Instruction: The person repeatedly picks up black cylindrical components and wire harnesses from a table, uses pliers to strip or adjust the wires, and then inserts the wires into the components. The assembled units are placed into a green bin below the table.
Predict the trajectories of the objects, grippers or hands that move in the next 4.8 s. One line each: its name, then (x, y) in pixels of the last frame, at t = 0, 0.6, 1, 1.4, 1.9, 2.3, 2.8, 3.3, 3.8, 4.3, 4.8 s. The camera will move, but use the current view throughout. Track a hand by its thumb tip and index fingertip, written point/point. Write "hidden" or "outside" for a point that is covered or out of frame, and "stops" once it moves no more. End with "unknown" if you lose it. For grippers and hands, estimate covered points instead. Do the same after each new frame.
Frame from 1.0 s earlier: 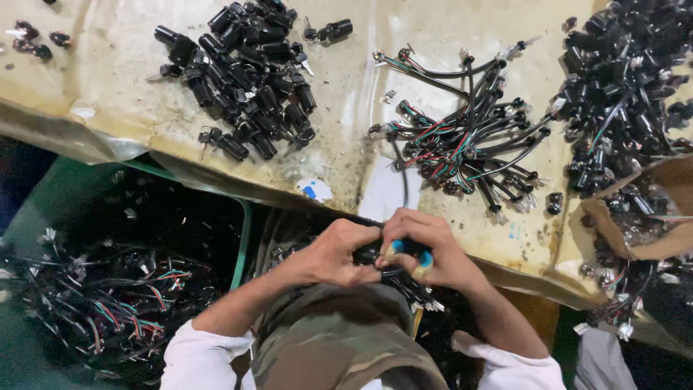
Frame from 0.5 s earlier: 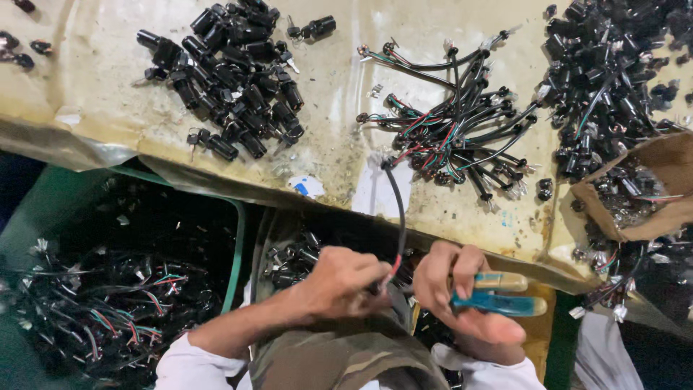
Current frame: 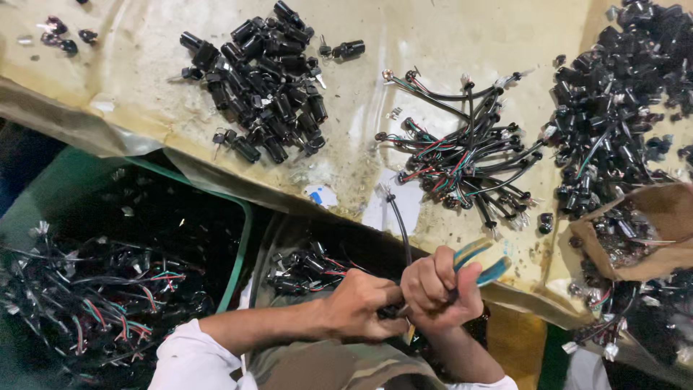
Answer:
blue and yellow handled pliers: (474, 266) (409, 171) (411, 168) (400, 219) (395, 201) (402, 201) (397, 273) (464, 277) (426, 166) (369, 158) (367, 190)
black sleeved wire harness: (404, 233) (374, 298) hidden hidden hidden hidden hidden hidden hidden hidden hidden
black cylindrical key switch: (317, 107) (317, 107) (317, 98) (351, 155) (378, 227) (373, 249) (370, 287) (385, 314) hidden hidden hidden
black sleeved wire harness: hidden hidden hidden hidden hidden hidden (384, 206) (422, 233) (370, 321) hidden hidden
black cylindrical key switch: hidden hidden hidden (315, 127) (315, 127) (315, 127) (315, 127) (315, 127) (315, 127) (315, 127) (345, 134)
left hand: (401, 318)/(394, 301) (326, 299)/(349, 274) (312, 96)/(332, 84) (367, 158)/(345, 145) (391, 245)/(395, 228) (372, 232)/(379, 243) (374, 295)/(372, 277) (392, 326)/(381, 306) (337, 306)/(358, 294) (334, 200)/(353, 178) (341, 144)/(343, 123)
right hand: (484, 269)/(449, 283) (407, 170)/(412, 153) (415, 173)/(414, 157) (396, 231)/(407, 211) (394, 212)/(399, 194) (401, 208)/(407, 199) (380, 281)/(386, 259) (478, 290)/(437, 299) (397, 183)/(415, 184) (378, 166)/(379, 148) (368, 201)/(369, 179)

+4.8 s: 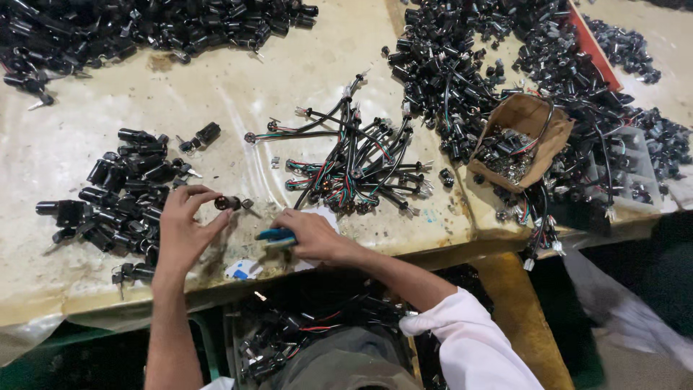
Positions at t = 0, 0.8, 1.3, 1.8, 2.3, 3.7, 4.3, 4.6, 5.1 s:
blue and yellow handled pliers: (277, 238) (304, 242) (311, 224) (344, 312) (385, 298) (335, 214) (256, 110) (350, 99) (303, 236)
black cylindrical key switch: (226, 203) (250, 270) (284, 259) (319, 325) hidden hidden hidden hidden hidden
black sleeved wire harness: hidden hidden hidden (317, 245) (335, 260) (327, 329) hidden hidden hidden
black cylindrical key switch: (206, 133) (206, 133) (206, 133) (206, 133) (206, 133) (235, 171) (234, 188) (232, 193) (291, 262)
black sleeved wire harness: (319, 119) (319, 119) (319, 119) (319, 119) (319, 119) (319, 119) (305, 119) (351, 54) (301, 177)
left hand: (226, 213)/(217, 195) (248, 268)/(260, 268) (300, 270)/(300, 255) (336, 335)/(333, 321) (363, 349)/(355, 343) (227, 183)/(221, 171) (240, 197)/(222, 179) (246, 193)/(226, 184) (314, 281)/(301, 261)
right hand: (284, 247)/(274, 228) (320, 246)/(306, 230) (310, 234)/(309, 219) (336, 329)/(329, 308) (408, 311)/(379, 327) (345, 221)/(334, 204) (248, 120)/(256, 112) (337, 94)/(327, 91) (312, 256)/(298, 230)

